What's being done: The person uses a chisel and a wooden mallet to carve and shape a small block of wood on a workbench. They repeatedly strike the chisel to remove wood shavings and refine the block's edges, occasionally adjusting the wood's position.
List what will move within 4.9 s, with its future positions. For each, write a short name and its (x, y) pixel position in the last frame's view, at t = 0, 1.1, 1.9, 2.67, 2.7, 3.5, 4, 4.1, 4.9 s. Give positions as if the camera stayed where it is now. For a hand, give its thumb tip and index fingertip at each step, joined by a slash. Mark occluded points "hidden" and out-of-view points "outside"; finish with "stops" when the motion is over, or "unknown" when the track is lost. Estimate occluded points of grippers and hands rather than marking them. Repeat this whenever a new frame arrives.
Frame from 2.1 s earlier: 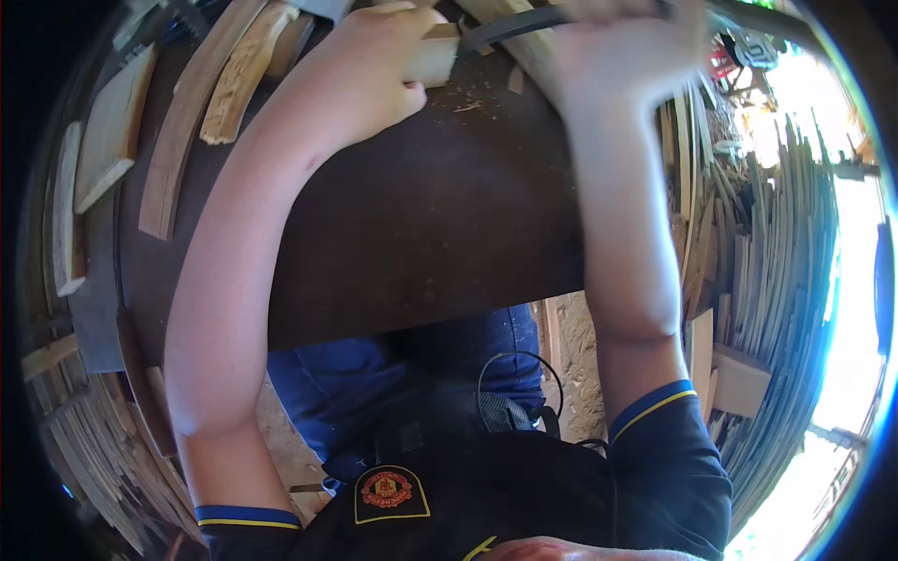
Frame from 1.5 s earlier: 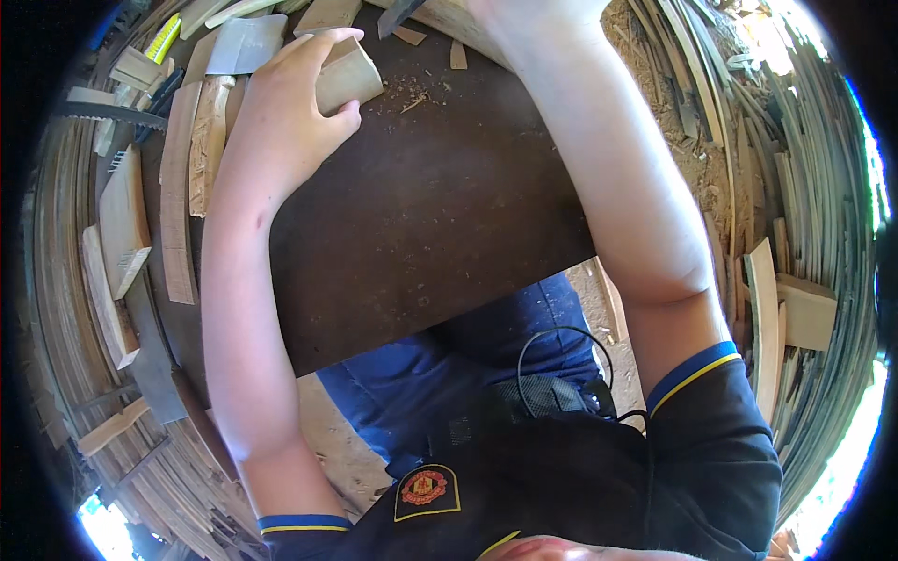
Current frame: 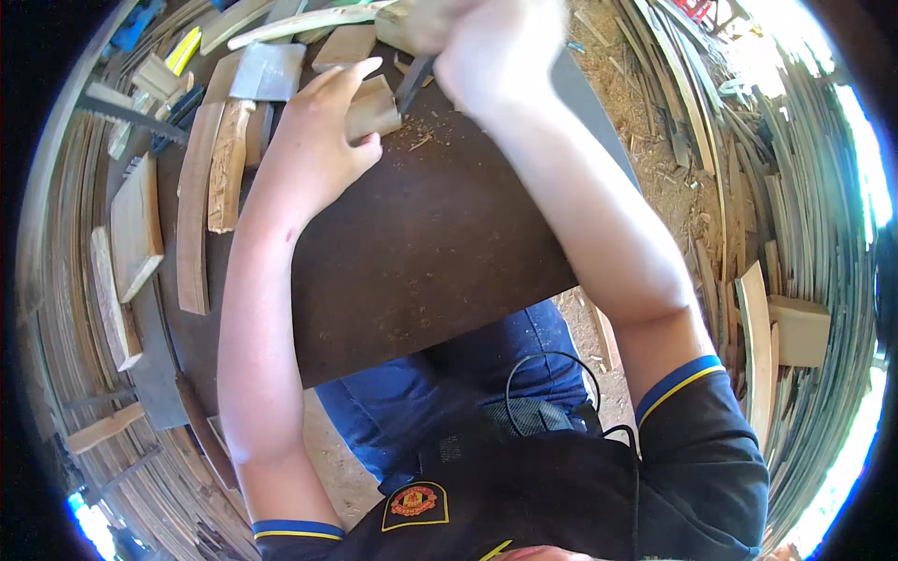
small wooden block: (370, 109) (364, 113) (367, 109) (385, 101) (389, 99) (393, 93) (378, 104) (376, 103) (367, 108)
chisel with brown wooden handle: (417, 79) (426, 65) hidden (428, 59) outside outside outside outside (398, 89)

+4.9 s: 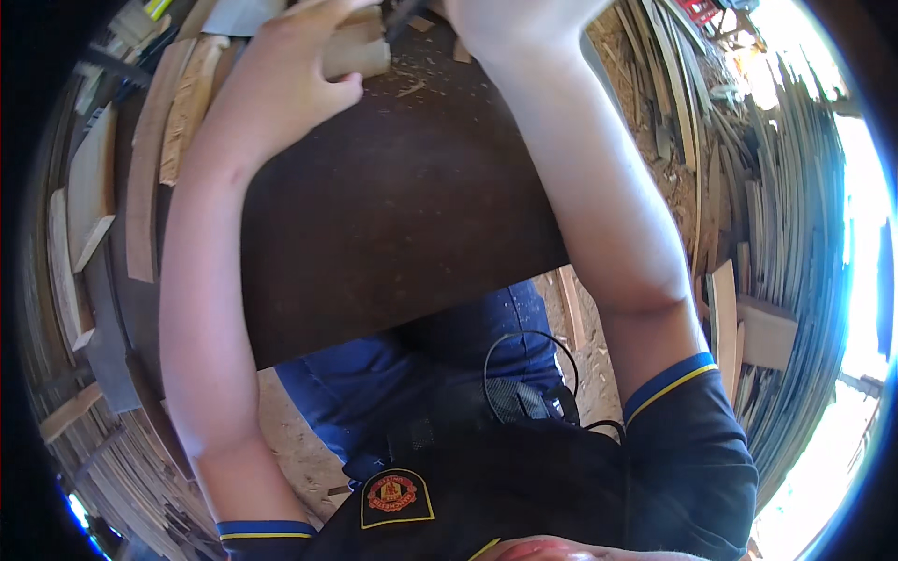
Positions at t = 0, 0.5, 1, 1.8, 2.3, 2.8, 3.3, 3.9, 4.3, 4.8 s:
small wooden block: (355, 46) (345, 51) (351, 49) (354, 41) (343, 51) (346, 51) (388, 38) (384, 46) (365, 51) (350, 51)
chisel with brown wooden handle: (404, 14) (399, 21) (421, 6) (414, 15) (415, 12) (417, 29) outside outside outside outside
left hand: (347, 71)/outside (336, 65)/outside (339, 67)/outside (331, 67)/outside (339, 74)/outside (346, 76)/outside (402, 70)/(394, 28) (387, 76)/(380, 36) (363, 79)/(371, 22) (351, 70)/(348, 26)

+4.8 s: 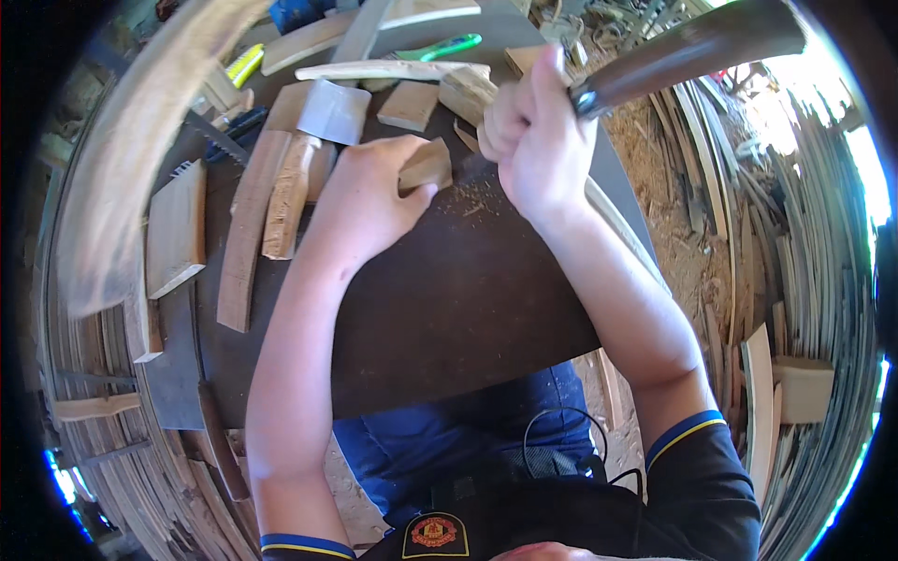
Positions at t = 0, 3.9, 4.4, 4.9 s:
small wooden block: (425, 167) (408, 153) (409, 151) (415, 149)
chisel with brown wooden handle: (586, 100) hidden (472, 160) (478, 162)
left hand: (427, 185)/(423, 144) (427, 178)/(401, 124) (428, 177)/(399, 119) (430, 177)/(411, 123)

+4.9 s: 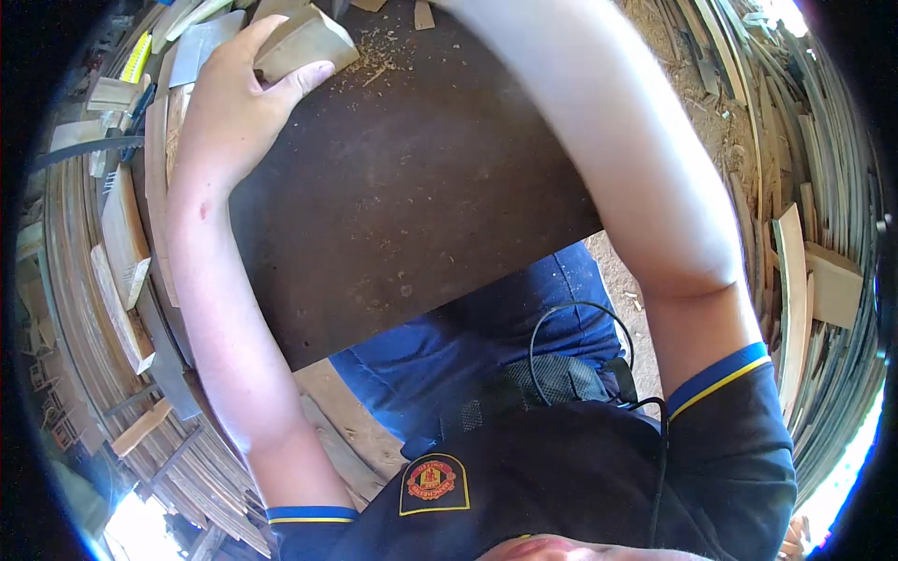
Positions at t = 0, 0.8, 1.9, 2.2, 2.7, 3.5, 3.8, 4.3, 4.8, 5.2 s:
small wooden block: (307, 45) (294, 62) (306, 57) (310, 55) (255, 73) (255, 73) (255, 73) (328, 46) (336, 41) (349, 43)
chisel with brown wooden handle: (346, 21) (340, 14) (364, 33) (365, 28) outside outside outside outside outside outside
left hand: (324, 66)/(289, 21) (320, 73)/(290, 38) (324, 74)/(305, 35) (328, 70)/(308, 27) (177, 337)/(94, 244) unknown

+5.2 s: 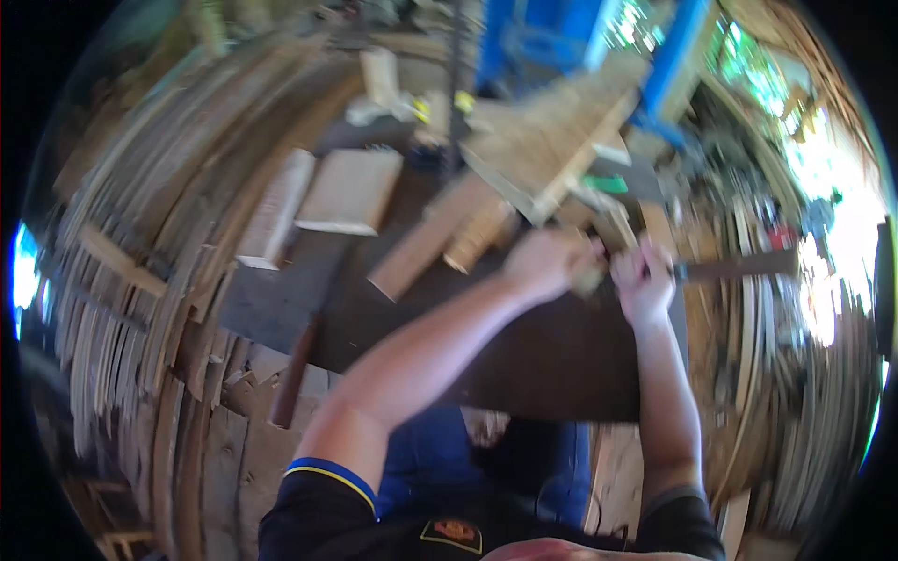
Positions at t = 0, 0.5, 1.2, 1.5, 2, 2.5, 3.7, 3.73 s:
small wooden block: (586, 272) (554, 270) (551, 280) (570, 274) (575, 286) (586, 288) stops
chisel with brown wooden handle: (681, 271) (685, 258) (685, 261) (709, 269) (719, 282) (676, 265) (693, 261) (703, 262)
left hand: (593, 252)/(581, 258) (570, 206)/(564, 247) (576, 213)/(557, 254) (588, 224)/(569, 242) (600, 246)/(576, 261) (604, 247)/(584, 262) stops
right hand: (647, 237)/(644, 268) (674, 231)/(654, 278) (671, 228)/(652, 264) (702, 229)/(681, 262) (708, 239)/(678, 283) (665, 230)/(643, 276) (695, 229)/(669, 273) (699, 228)/(672, 272)

